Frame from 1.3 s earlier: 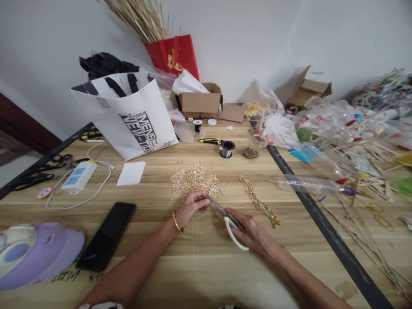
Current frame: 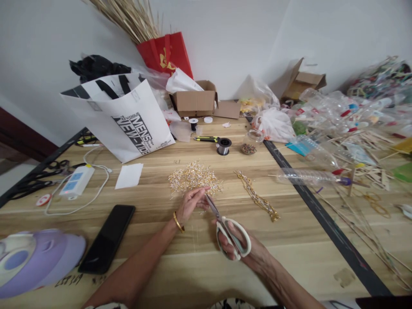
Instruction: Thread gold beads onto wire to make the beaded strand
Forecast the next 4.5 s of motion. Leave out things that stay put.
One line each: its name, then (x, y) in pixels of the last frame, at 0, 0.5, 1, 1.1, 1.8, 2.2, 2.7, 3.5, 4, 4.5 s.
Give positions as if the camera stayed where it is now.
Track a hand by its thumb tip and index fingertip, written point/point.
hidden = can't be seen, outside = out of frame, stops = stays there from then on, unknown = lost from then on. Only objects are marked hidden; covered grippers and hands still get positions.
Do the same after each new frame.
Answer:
white-handled scissors: (225, 226) (223, 225) (224, 224) (224, 223) (226, 224) (239, 234) (225, 245) (228, 242) stops
thin wire with gold beads: (205, 198) (204, 199) (205, 198) (205, 198) (207, 200) (209, 206) (214, 209) (210, 195) stops
left hand: (206, 190)/(211, 188) (206, 191)/(212, 187) (208, 192)/(213, 189) (208, 192)/(213, 189) (208, 193)/(213, 189) (204, 189)/(211, 187) (216, 214)/(223, 202) (207, 195)/(212, 187) (207, 197)/(212, 192) (211, 198)/(212, 199)
right hand: (229, 223)/(215, 226) (227, 222)/(214, 225) (227, 220)/(217, 225) (227, 219)/(217, 224) (228, 219)/(218, 224) (238, 242)/(230, 228) (238, 251)/(219, 238) (210, 198)/(211, 196) (211, 196)/(212, 200) (213, 197)/(212, 203)

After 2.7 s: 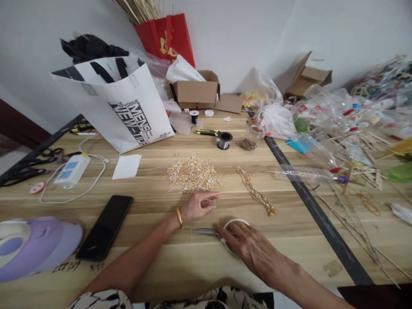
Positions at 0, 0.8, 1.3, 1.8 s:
thin wire with gold beads: (212, 202) (209, 188) stops
left hand: (215, 207)/(221, 195) (207, 188)/(212, 181) (206, 190)/(211, 185) (210, 191)/(211, 192)
right hand: (234, 242)/(217, 230) (209, 191)/(210, 190) (210, 190)/(210, 193) (212, 190)/(211, 196)

